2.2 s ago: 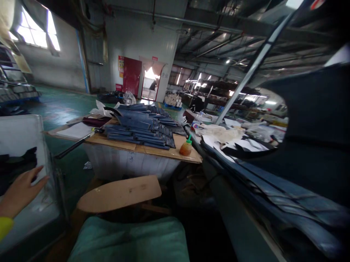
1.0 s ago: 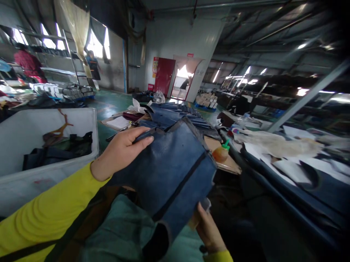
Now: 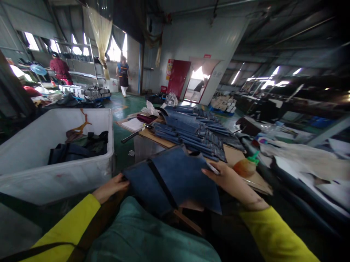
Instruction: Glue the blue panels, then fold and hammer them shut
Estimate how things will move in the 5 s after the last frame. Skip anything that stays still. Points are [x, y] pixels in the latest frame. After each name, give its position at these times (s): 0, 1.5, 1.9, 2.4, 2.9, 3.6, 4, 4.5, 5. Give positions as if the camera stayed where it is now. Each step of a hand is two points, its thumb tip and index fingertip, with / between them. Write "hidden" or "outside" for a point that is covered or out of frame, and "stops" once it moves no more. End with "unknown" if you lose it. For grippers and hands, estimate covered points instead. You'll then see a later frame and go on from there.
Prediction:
blue panel with black stripe: [170, 180] [176, 203] [177, 205] [169, 203] [168, 202] [170, 199] stops
small white flat tool: [213, 169] [215, 214] [210, 192] [215, 217] [213, 221] [233, 202] [211, 195] [212, 204] [207, 198]
left hand: [128, 178]/[130, 169] [173, 195]/[177, 184] [173, 193]/[177, 182] [190, 203]/[195, 191] [188, 201]/[192, 195] [203, 203]/[205, 194] [198, 200]/[201, 196] [198, 197]/[200, 196] [202, 205]/[203, 200]
right hand: [200, 167]/[199, 167] [208, 209]/[205, 199] [204, 191]/[200, 187] [207, 211]/[205, 207] [207, 216]/[205, 206] [229, 207]/[231, 194] [212, 203]/[210, 193] [208, 204]/[204, 199] [211, 206]/[206, 194]

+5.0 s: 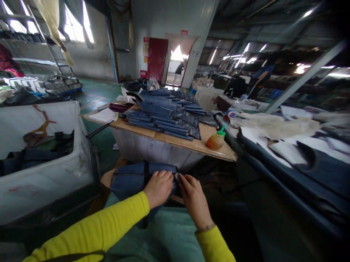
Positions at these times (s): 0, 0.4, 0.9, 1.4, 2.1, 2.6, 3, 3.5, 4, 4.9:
blue panel with black stripe: [143, 184] [143, 183] [138, 185] [141, 189] [139, 192] [138, 191] [139, 188] [136, 191] [131, 190] [139, 189]
small white flat tool: [178, 177] [176, 174] [164, 175] [149, 174] [144, 178] [141, 176] [140, 172] [137, 174] [122, 175] [138, 175]
left hand: [174, 184]/[175, 180] [173, 184]/[174, 180] [161, 186]/[165, 178] [143, 186]/[149, 179] [132, 191]/[138, 181] [136, 184]/[141, 178] [135, 185]/[141, 178] [130, 187]/[135, 176] [116, 186]/[123, 177] [114, 188]/[119, 176]
right hand: [181, 183]/[178, 173] [178, 179]/[173, 172] [170, 184]/[165, 173] [153, 184]/[148, 173] [148, 183]/[144, 177] [146, 178]/[141, 177] [146, 178]/[140, 173] [143, 178]/[136, 172] [128, 180]/[122, 176] [141, 179]/[135, 176]

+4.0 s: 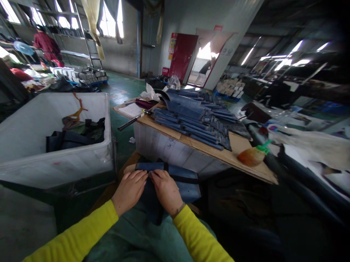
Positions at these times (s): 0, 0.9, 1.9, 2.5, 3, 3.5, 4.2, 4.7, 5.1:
blue panel with black stripe: [159, 191] [167, 192] [168, 193] [167, 194] [167, 193] [170, 193] stops
hammer with black grip: [132, 120] [132, 120] [137, 118] [121, 161] [127, 183] [151, 176] [158, 184] [167, 183] [180, 184]
small white flat tool: [150, 173] [165, 177] [181, 184] [179, 189] [179, 189] [182, 189] [185, 191] [187, 192] [187, 193]
left hand: [145, 183]/[150, 175] [142, 184]/[146, 173] [136, 124]/[134, 126] [118, 176]/[117, 176] [116, 201]/[119, 195] [139, 198]/[142, 197] [147, 203]/[148, 197] [157, 196]/[155, 198] [168, 195]/[161, 200]
right hand: [155, 180]/[149, 174] [168, 182]/[162, 177] [185, 191]/[180, 182] [184, 197]/[179, 187] [184, 198]/[179, 188] [187, 200]/[181, 188] [190, 202]/[185, 189] [192, 204]/[187, 191] [192, 204]/[188, 191]

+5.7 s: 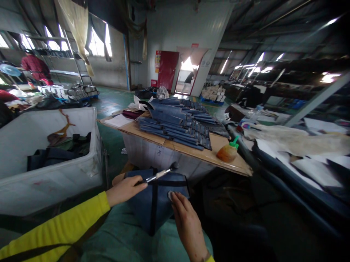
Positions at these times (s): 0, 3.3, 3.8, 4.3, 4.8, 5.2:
blue panel with black stripe: [154, 199] hidden [45, 159] stops
blue panel with black stripe: hidden [277, 258] [161, 209] [156, 186] [145, 179] [117, 152]
hammer with black grip: [156, 175] [117, 132] stops
small white flat tool: [170, 195] outside [231, 186] [200, 221] [191, 189] [178, 141]
left hand: [146, 184]/[141, 188] [143, 172]/[150, 151] [159, 184]/[163, 181] [143, 165]/[146, 157] [108, 155]/[113, 148] [65, 152]/[67, 143]
right hand: [175, 206]/[170, 194] outside/[336, 202] [221, 185]/[210, 172] [192, 222]/[189, 216] unknown

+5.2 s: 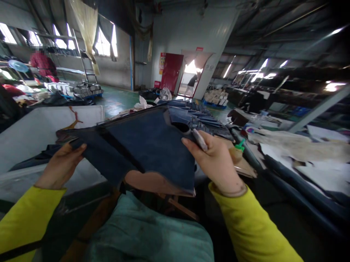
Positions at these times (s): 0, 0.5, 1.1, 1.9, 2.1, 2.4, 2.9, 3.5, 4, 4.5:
blue panel with black stripe: [139, 148] [164, 187] [164, 187] [162, 197] stops
small white flat tool: [200, 140] [207, 164] [197, 165] [198, 183] [197, 185] [197, 186] [199, 186] [201, 185] [204, 201] [201, 203]
left hand: [91, 146]/[90, 138] [130, 184]/[132, 169] [131, 174]/[135, 172] [135, 171]/[137, 169] [133, 172]/[134, 169] [134, 170]/[135, 169] [132, 170]/[134, 168] [138, 174]/[140, 165] [184, 185]/[190, 180] [181, 187]/[188, 183]
right hand: [185, 142]/[192, 150] [198, 164]/[200, 169] [195, 169]/[194, 173] [192, 185]/[189, 188] stops

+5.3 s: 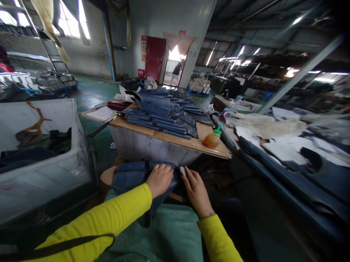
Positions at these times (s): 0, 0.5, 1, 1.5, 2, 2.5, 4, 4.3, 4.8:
small white flat tool: [183, 171] [172, 171] [163, 170] [149, 171] [146, 172] [145, 173] [142, 169] [154, 170] [144, 172]
left hand: [174, 176]/[174, 173] [167, 178]/[170, 173] [158, 178]/[163, 173] [138, 169]/[143, 162] [132, 183]/[139, 174] [132, 181]/[137, 174] [138, 180]/[143, 174] [139, 180]/[144, 174] [135, 181]/[141, 175]
right hand: [184, 178]/[183, 167] [176, 176]/[171, 169] [167, 178]/[162, 170] [154, 178]/[148, 170] [151, 179]/[147, 171] [149, 176]/[144, 172] [148, 175]/[142, 168] [161, 177]/[154, 168] [152, 178]/[145, 170]

